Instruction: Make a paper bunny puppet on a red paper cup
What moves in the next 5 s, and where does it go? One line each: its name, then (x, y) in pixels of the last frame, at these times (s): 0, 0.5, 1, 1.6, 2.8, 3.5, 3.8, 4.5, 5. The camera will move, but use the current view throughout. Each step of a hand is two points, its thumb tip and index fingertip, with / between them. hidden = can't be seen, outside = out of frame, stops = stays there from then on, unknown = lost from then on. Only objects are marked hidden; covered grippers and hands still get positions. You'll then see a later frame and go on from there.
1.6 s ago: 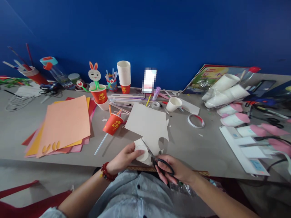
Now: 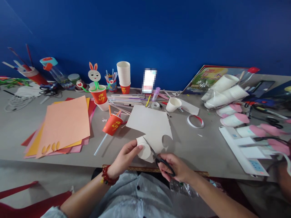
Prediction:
black-handled scissors: (157, 158) (158, 161) (158, 159) (158, 157) (151, 154) (151, 151) (153, 152) (150, 149) (151, 149)
white paper sheet with cut-out holes: (151, 127) (155, 127) (154, 126) (154, 124) (155, 125) (154, 123) (157, 125) (159, 129) (159, 128)
white paper circle: (144, 151) (145, 156) (144, 154) (144, 152) (139, 148) (139, 145) stops
left hand: (142, 145)/(147, 145) (144, 148)/(148, 151) (144, 146)/(149, 149) (144, 144)/(150, 147) (140, 142)/(141, 147) (139, 139)/(140, 143) (139, 136)/(141, 142) (140, 137)/(137, 145) (141, 137)/(138, 146)
right hand: (157, 163)/(161, 169) (160, 163)/(160, 173) (160, 164)/(161, 172) (159, 163)/(163, 168) (150, 158)/(153, 162) (151, 157)/(153, 161) (152, 154)/(154, 160) (150, 153)/(151, 158) (151, 154)/(154, 158)

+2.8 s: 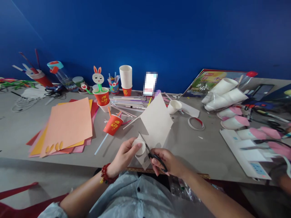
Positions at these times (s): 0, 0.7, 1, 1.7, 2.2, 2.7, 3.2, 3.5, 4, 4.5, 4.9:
white paper sheet with cut-out holes: (156, 126) (155, 124) (157, 126) (159, 130) (160, 129) (160, 131) (163, 136) stops
white paper circle: (140, 148) (140, 145) stops
left hand: (141, 143)/(142, 147) (140, 139)/(141, 144) (140, 137)/(142, 142) (141, 137)/(138, 146) (142, 138)/(139, 146) (141, 136)/(140, 144) (142, 138)/(141, 144) stops

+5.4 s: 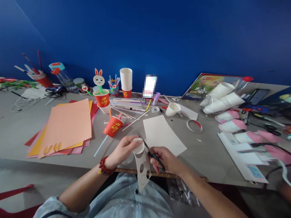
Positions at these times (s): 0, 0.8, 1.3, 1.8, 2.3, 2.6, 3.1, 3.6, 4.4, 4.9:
black-handled scissors: (151, 154) (153, 155) (151, 154) (152, 154) (152, 154) (153, 154) (153, 155) (153, 154) (157, 145) (175, 139)
white paper circle: (138, 146) (138, 145) (139, 146) (139, 147) (139, 146) (138, 146) (138, 146) (138, 146) (137, 143) (131, 137)
left hand: (144, 139)/(142, 150) (145, 140)/(142, 150) (145, 141)/(142, 148) (146, 142)/(142, 150) (145, 142)/(142, 148) (145, 142)/(141, 149) (145, 143)/(141, 149) (144, 143)/(140, 148) (143, 141)/(138, 146) (131, 132)/(132, 137)
right hand: (150, 159)/(154, 163) (152, 160)/(157, 164) (152, 159)/(154, 163) (151, 160)/(155, 163) (152, 159)/(156, 163) (151, 159)/(157, 162) (151, 161)/(157, 162) (150, 161)/(158, 161) (153, 150)/(158, 155) (171, 144)/(174, 139)

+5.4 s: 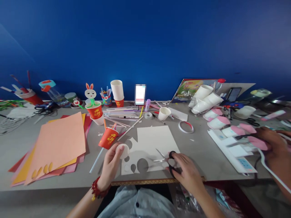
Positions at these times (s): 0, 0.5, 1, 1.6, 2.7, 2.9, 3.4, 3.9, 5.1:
black-handled scissors: (167, 159) (177, 146) (153, 141) (153, 137) (159, 141) stops
white paper sheet with cut-out holes: (152, 148) (161, 143) (164, 143) stops
white paper circle: (123, 151) (133, 149) (135, 145) (135, 144) (137, 143) (137, 144) (148, 140) (130, 143) (127, 141)
left hand: (122, 145)/(124, 150) (135, 146)/(135, 149) (138, 147)/(137, 145) (133, 142)/(134, 149) (133, 143)/(134, 139) (134, 144)/(135, 139) (132, 141)/(133, 137) (129, 142)/(131, 137) (141, 161)/(143, 149)
right hand: (171, 164)/(170, 155) (175, 151)/(178, 147) (154, 143)/(158, 143) (154, 141)/(159, 139) (141, 141)/(143, 144) (140, 141)/(142, 144) (149, 136)/(152, 142) (146, 137)/(148, 141) (155, 133)/(154, 131)

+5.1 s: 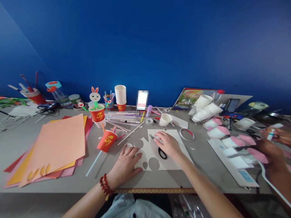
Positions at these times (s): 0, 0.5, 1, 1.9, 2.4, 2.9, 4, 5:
short white paper cup: (165, 120) (165, 120) (165, 120) (164, 120) (182, 111) (167, 119) stops
white marker pen: hidden hidden hidden hidden hidden hidden (162, 157) (166, 151)
left hand: (141, 168)/(143, 155) (140, 163)/(143, 154) (140, 162)/(141, 150) (139, 163)/(141, 150) (139, 163)/(141, 150) (140, 164)/(141, 150) (145, 163)/(146, 164) (138, 168)/(142, 163)
right hand: (155, 139)/(154, 137) (140, 127)/(137, 124) (146, 127)/(144, 128) (162, 122)/(167, 113) (177, 113)/(188, 104) (161, 120)/(170, 109) (151, 156)/(153, 159) (163, 148)/(159, 142)

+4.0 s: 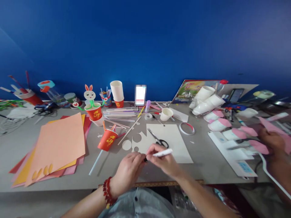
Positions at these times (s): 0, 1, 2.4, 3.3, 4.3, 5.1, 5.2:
black-handled scissors: (159, 140) (158, 141) (165, 133) stops
white marker pen: (161, 154) (166, 146) (158, 150) stops
left hand: (144, 160)/(145, 160) (138, 164)/(142, 159) (141, 170)/(141, 170) (140, 170)/(142, 169) stops
right hand: (149, 154)/(151, 156) (162, 143)/(158, 138) (150, 149)/(152, 152) (149, 150)/(151, 152) (149, 150)/(150, 154) (149, 150)/(149, 152) (149, 150)/(149, 150)

